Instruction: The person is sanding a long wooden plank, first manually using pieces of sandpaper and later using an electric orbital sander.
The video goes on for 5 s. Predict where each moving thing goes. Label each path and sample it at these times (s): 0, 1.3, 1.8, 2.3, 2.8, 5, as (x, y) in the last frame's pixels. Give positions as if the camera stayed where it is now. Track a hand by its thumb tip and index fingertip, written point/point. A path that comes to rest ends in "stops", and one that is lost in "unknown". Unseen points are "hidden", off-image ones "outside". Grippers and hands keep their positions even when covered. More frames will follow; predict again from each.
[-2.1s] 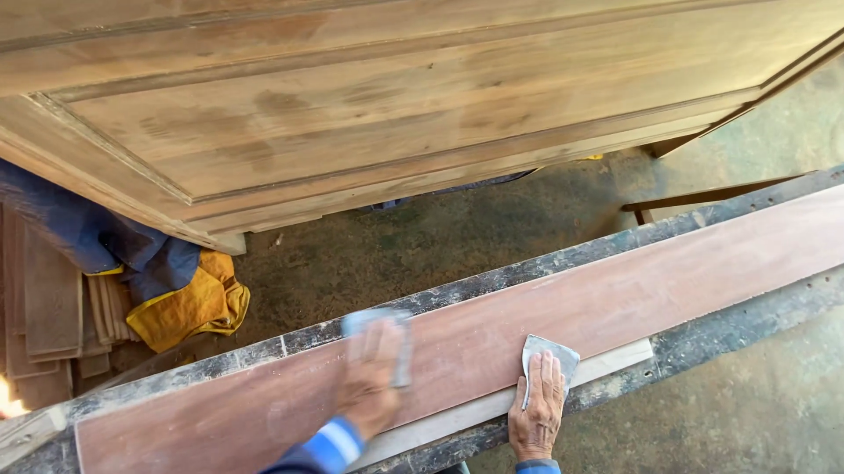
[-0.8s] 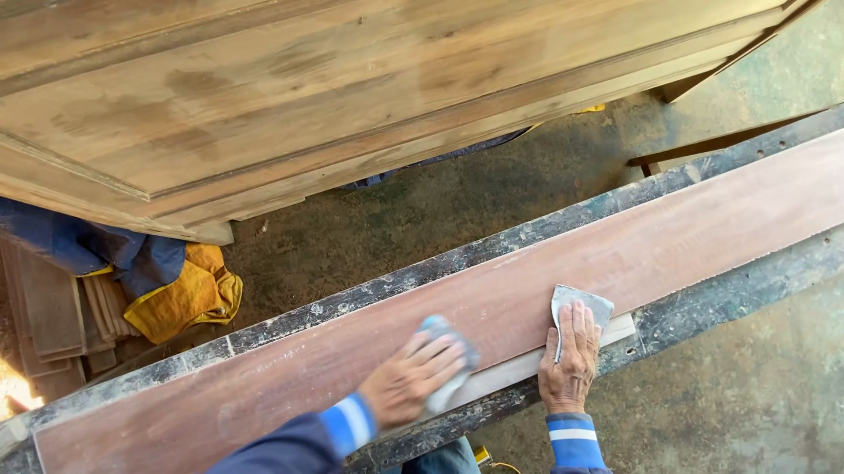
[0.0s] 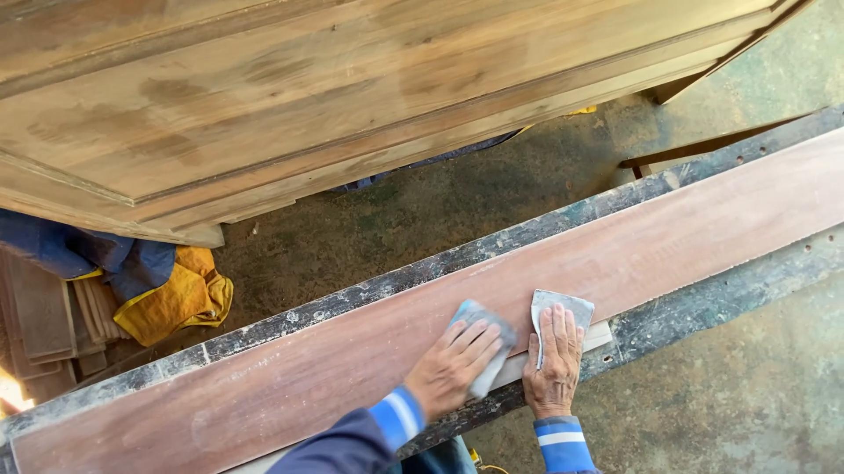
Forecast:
gray-blue sandpaper piece: (483, 342) (346, 378) (266, 396) (280, 393) (288, 398) outside
pale gray sandpaper piece: (561, 317) (502, 331) (363, 364) (439, 358) (458, 346) (372, 360)
left hand: (467, 369)/(496, 337) (345, 407)/(357, 370) (271, 419)/(282, 393) (294, 430)/(293, 388) (284, 433)/(304, 394) outside
right hand: (534, 336)/(546, 310) (474, 349)/(488, 324) (341, 387)/(350, 358) (414, 377)/(427, 352) (434, 367)/(443, 340) (369, 391)/(359, 372)

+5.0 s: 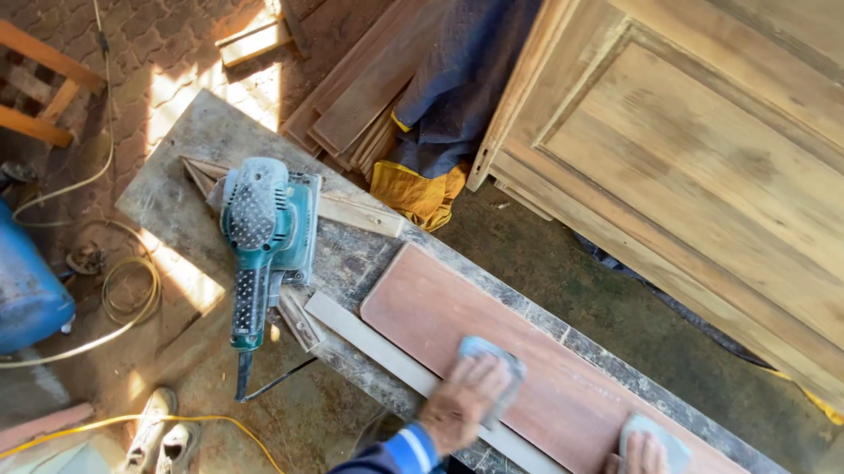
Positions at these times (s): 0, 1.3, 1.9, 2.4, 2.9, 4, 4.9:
teal electric orbital sander: (264, 226) (264, 226) (264, 226) (335, 252) (356, 290) outside (612, 461)
gray-blue sandpaper piece: (492, 373) (341, 296) outside hidden hidden hidden hidden
pale gray sandpaper piece: (654, 444) (537, 417) (457, 438) (137, 389) (165, 313) (464, 397) (622, 399)
left hand: (475, 395)/(501, 366) (362, 319)/(356, 289) outside/(453, 447) (161, 432)/(124, 396) (133, 323)/(160, 301) (446, 406)/(467, 377) (592, 411)/(621, 390)
right hand: (618, 455)/(633, 439) (530, 446)/(521, 415) outside/(467, 435) (270, 300)/(288, 306) (307, 364)/(317, 342) outside outside

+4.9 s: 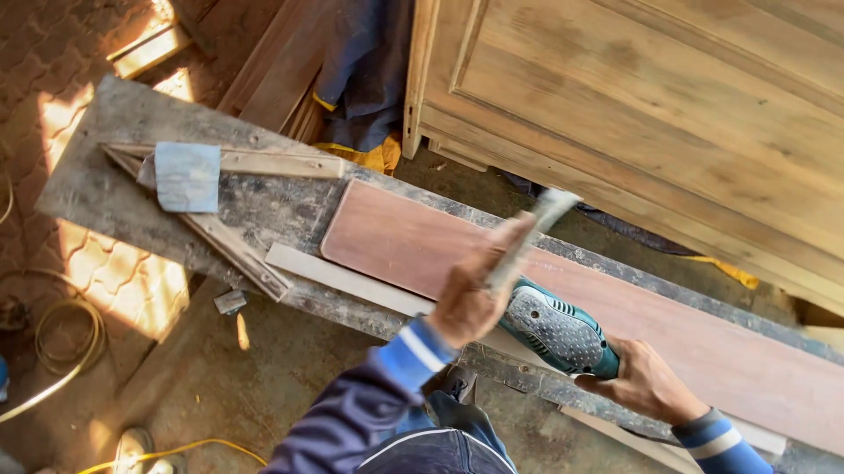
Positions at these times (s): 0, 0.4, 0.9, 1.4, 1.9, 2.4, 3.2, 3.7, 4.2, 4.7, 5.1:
teal electric orbital sander: (554, 329) (562, 324) (535, 315) (499, 306) (458, 290) (411, 269) (363, 237) (420, 262) (555, 312) (651, 332) (641, 318)
pale gray sandpaper piece: (531, 234) (587, 259) (555, 257) (513, 247) (466, 230) (407, 200) (344, 156) (419, 199) (591, 269) (709, 298) (697, 278)
left hand: (513, 255)/(527, 224) (556, 284)/(582, 237) (523, 275)/(546, 228) (482, 263)/(501, 223) (436, 246)/(454, 207) (379, 224)/(393, 184) (323, 175)/(327, 150) (395, 216)/(405, 183) (557, 276)/(573, 248) (666, 300)/(687, 274) (652, 285)/(667, 261)
right hand: (576, 381)/(582, 356) (578, 362)/(585, 346) (557, 353)/(560, 334) (517, 344)/(528, 323) (482, 328)/(487, 309) (439, 304)/(444, 286) (394, 272)/(398, 255) (444, 297)/(454, 280) (578, 345)/(580, 326) (671, 366)/(679, 349) (662, 352)/(669, 336)

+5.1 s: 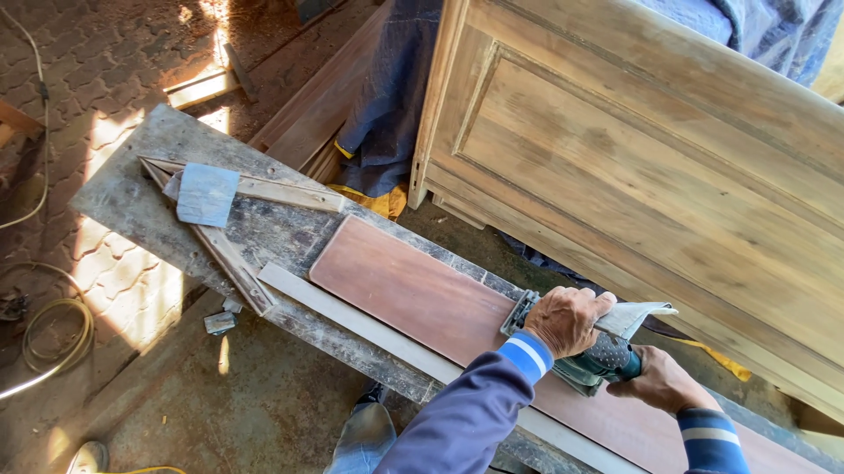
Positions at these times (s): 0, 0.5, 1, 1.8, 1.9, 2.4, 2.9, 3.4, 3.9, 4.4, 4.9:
teal electric orbital sander: (591, 355) (556, 330) (515, 307) (442, 253) (433, 243) (399, 208) (346, 182) (304, 185) (442, 283) (679, 418) (674, 427)
pale gray sandpaper piece: (633, 317) (589, 292) (539, 263) (455, 208) (443, 199) (410, 165) (352, 138) (301, 136) (441, 222) (703, 365) (709, 406)
left hand: (596, 321)/(607, 300) (557, 299)/(565, 280) (510, 273)/(517, 252) (426, 220)/(437, 199) (416, 210)/(426, 190) (378, 176)/(392, 156) (330, 138)/(336, 131) (278, 138)/(278, 145) (423, 224)/(426, 234) (669, 361)/(668, 368) (670, 401)/(676, 390)
right hand: (607, 390)/(616, 376) (574, 368)/(581, 353) (536, 342)/(541, 323) (462, 285)/(467, 265) (452, 275)/(457, 254) (424, 243)/(429, 224) (384, 210)/(384, 204) (346, 209)/(349, 206) (480, 322)/(480, 305) (696, 460)/(701, 431) (684, 468)/(697, 456)

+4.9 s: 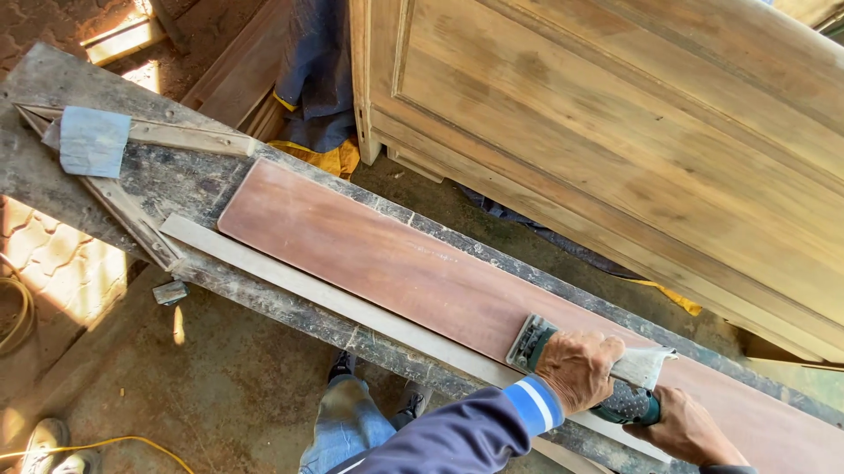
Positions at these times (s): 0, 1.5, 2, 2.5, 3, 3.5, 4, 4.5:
teal electric orbital sander: (613, 388) (498, 333) (462, 315) (400, 281) (339, 248) (269, 227) (205, 215) (242, 246)
pale gray sandpaper piece: (641, 365) (506, 292) (467, 271) (403, 237) (344, 203) (267, 177) (199, 161) (225, 184)
left hand: (605, 362)/(610, 351) (481, 289)/(484, 279) (441, 271)/(449, 261) (376, 240)/(384, 230) (311, 210)/(320, 196) (244, 178)/(249, 169) (176, 162)/(179, 162) (202, 185)/(214, 196)
right hand: (626, 428)/(641, 415) (523, 364)/(522, 337) (485, 345)/(491, 320) (438, 309)/(435, 295) (379, 276)/(378, 264) (315, 252)/(314, 243) (248, 244)/(256, 235) (293, 283)/(298, 271)

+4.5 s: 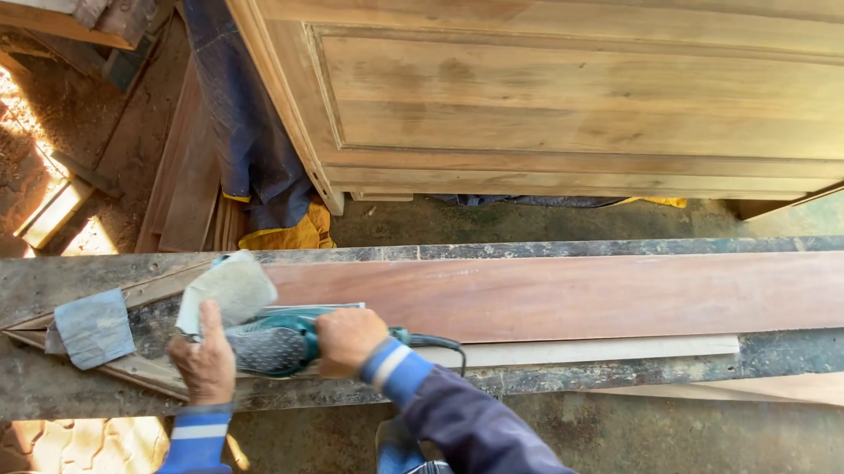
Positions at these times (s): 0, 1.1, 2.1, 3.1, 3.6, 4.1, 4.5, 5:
teal electric orbital sander: (270, 344) (683, 290) (624, 296) (530, 297) (471, 298) (425, 300) (373, 294) (309, 294)
pale gray sandpaper piece: (228, 292) (681, 232) (633, 262) (523, 255) (456, 255) (406, 256) (351, 251) (283, 250)
left hand: (208, 304)/(222, 307) (659, 253)/(651, 250) (611, 274)/(606, 263) (505, 273)/(495, 262) (442, 272)/(430, 261) (391, 275)/(379, 266) (336, 272)/(324, 255) (270, 273)/(255, 254)
right hand: (333, 357)/(332, 343) (711, 317)/(709, 297) (656, 317)/(655, 296) (564, 318)/(565, 297) (503, 320)/(506, 297) (458, 321)/(461, 297) (411, 317)/(410, 292) (346, 315)/(347, 287)

